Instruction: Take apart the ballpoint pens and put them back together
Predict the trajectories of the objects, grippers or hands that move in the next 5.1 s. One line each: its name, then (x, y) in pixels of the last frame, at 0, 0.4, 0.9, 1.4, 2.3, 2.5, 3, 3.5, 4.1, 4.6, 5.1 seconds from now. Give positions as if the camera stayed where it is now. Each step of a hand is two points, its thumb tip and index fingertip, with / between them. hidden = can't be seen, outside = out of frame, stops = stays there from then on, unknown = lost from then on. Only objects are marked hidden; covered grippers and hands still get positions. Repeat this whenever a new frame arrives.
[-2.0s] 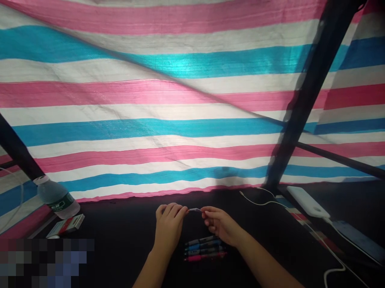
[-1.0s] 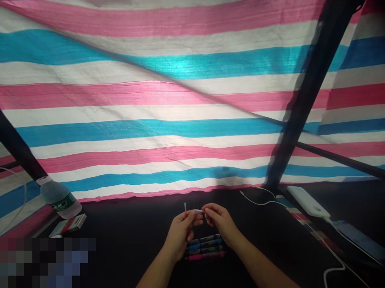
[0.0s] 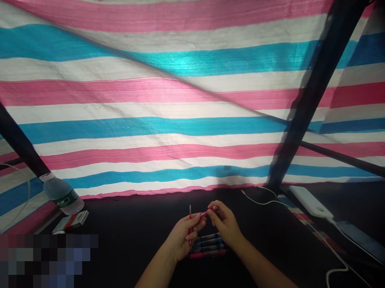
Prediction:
pink ballpoint pen: (206, 212) (206, 211) (202, 214) (206, 208) (210, 206) (210, 207) (201, 211) (201, 212) (200, 211) (202, 211) (196, 214)
left hand: (201, 214)/(203, 216) (201, 215)/(201, 215) (200, 213)/(200, 213) (192, 207)/(194, 207) (190, 207)/(192, 206) (191, 207)/(192, 205) (198, 210)/(198, 210) (197, 210)/(196, 209) (197, 210)/(196, 210) (197, 211)/(197, 212) (201, 217)/(202, 210)
right hand: (208, 210)/(208, 211) (209, 208)/(209, 209) (203, 217)/(201, 217) (206, 207)/(203, 209) (211, 204)/(208, 205) (211, 204)/(208, 206) (203, 211)/(201, 212) (202, 212)/(202, 213) (208, 205)/(202, 208) (208, 206)/(205, 211) (200, 218)/(198, 217)

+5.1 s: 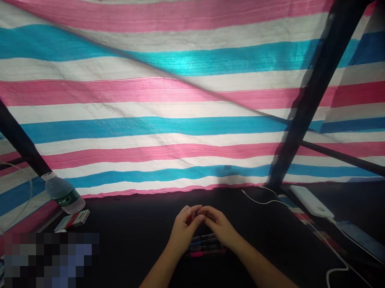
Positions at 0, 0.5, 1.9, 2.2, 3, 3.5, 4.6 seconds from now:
pink ballpoint pen: (196, 214) hidden (189, 208) (200, 213) (197, 213) (203, 208) (202, 210)
left hand: (202, 216)/(203, 209) (199, 217)/(204, 211) (187, 208)/(185, 203) (182, 203)/(179, 204) (194, 210)/(194, 209) (185, 203)/(185, 200) (186, 203)/(187, 200)
right hand: (200, 218)/(198, 216) (215, 207)/(212, 216) (200, 222)/(197, 225) (202, 220)/(197, 219) (203, 217)/(200, 219) (206, 209)/(202, 212) (205, 213)/(201, 214)

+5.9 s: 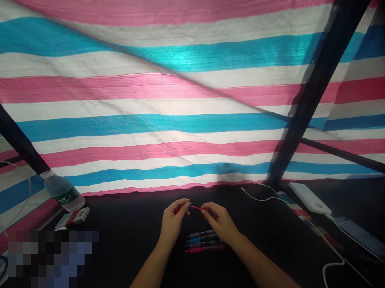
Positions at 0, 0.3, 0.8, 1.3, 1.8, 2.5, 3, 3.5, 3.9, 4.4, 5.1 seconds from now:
pink ballpoint pen: (198, 208) (199, 207) (199, 208) (198, 211) (201, 210) (198, 214) (202, 220) (205, 217) (200, 207) (199, 207) (194, 213)
left hand: (189, 203)/(189, 200) (188, 202)/(187, 199) (189, 202)/(188, 200) (195, 209)/(194, 207) (191, 205)/(195, 201) (196, 215)/(198, 214) (201, 220)/(203, 221) (201, 219)/(205, 220) (195, 211)/(199, 210) (194, 210)/(198, 209) (197, 215)/(196, 210)
right hand: (203, 210)/(200, 212) (204, 208)/(201, 211) (204, 209)/(201, 212) (201, 214)/(199, 215) (203, 210)/(200, 212) (200, 215)/(197, 217) (205, 209)/(205, 214) (213, 202)/(205, 201) (205, 209)/(197, 202) (205, 207)/(198, 201) (203, 212)/(197, 211)

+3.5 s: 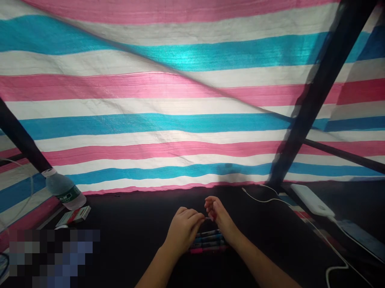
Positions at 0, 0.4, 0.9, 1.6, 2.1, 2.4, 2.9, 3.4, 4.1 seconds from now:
pink ballpoint pen: (206, 218) (201, 207) (201, 207) (196, 213) (195, 209) stops
left hand: (202, 219)/(206, 220) (197, 211)/(200, 210) (196, 210)/(199, 209) (198, 216)/(197, 210) (192, 206)/(191, 203) (195, 208)/(195, 201) (192, 206)/(191, 200) stops
right hand: (214, 202)/(206, 202) (206, 209)/(198, 202) (206, 207)/(199, 201) (204, 212)/(198, 211) (201, 217)/(200, 214) (204, 208)/(200, 218) (201, 211)/(199, 214) (199, 215)/(200, 213) (201, 214)/(201, 209)

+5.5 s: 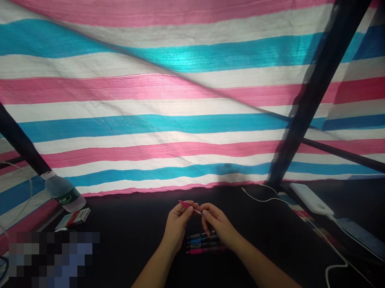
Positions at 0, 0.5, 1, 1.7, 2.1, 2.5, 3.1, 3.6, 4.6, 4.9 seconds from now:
pink ballpoint pen: (196, 210) (218, 205) (218, 210) (220, 208) (220, 207) (220, 205) (211, 205) (212, 204) (202, 220) (202, 222)
left hand: (192, 207)/(193, 203) (194, 209)/(192, 203) (188, 205)/(186, 200) (190, 206)/(188, 201) (191, 206)/(190, 202) (207, 222)/(209, 217) (200, 213)/(201, 215) (198, 210)/(199, 214) (181, 219)/(189, 214) (184, 218)/(192, 216)
right hand: (203, 210)/(199, 214) (230, 188)/(227, 194) (228, 189)/(230, 203) (233, 191)/(235, 204) (234, 191)/(236, 204) (232, 190)/(233, 201) (225, 192)/(223, 198) (229, 192)/(227, 201) (209, 220)/(206, 218) (210, 224)/(205, 223)

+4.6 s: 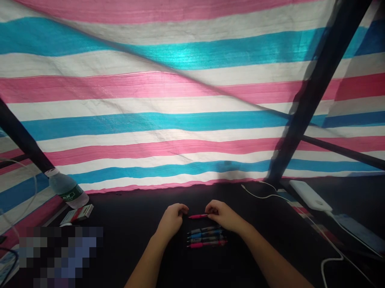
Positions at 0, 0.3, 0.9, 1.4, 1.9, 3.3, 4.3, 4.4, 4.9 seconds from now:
pink ballpoint pen: (202, 216) (202, 217) (201, 226) (205, 227) (205, 227) (202, 201) (199, 200) (200, 199) (199, 197)
bunch of black, blue and pink pens: (206, 238) (206, 238) (206, 238) (206, 238) (206, 238) (202, 207) (200, 207) (200, 206) (199, 203)
left hand: (182, 214)/(189, 210) (184, 214)/(192, 211) (203, 249)/(203, 232) (189, 203)/(191, 208) (197, 213)/(198, 214) (196, 212)/(200, 200) (195, 213)/(196, 201) (194, 210)/(197, 199) (194, 207)/(195, 197)
right hand: (209, 216)/(206, 214) (210, 219)/(205, 219) (208, 232)/(203, 228) (209, 200)/(209, 206) (208, 203)/(209, 209) (207, 212)/(203, 198) (204, 212)/(203, 198) (204, 210)/(203, 197) (203, 208)/(204, 195)

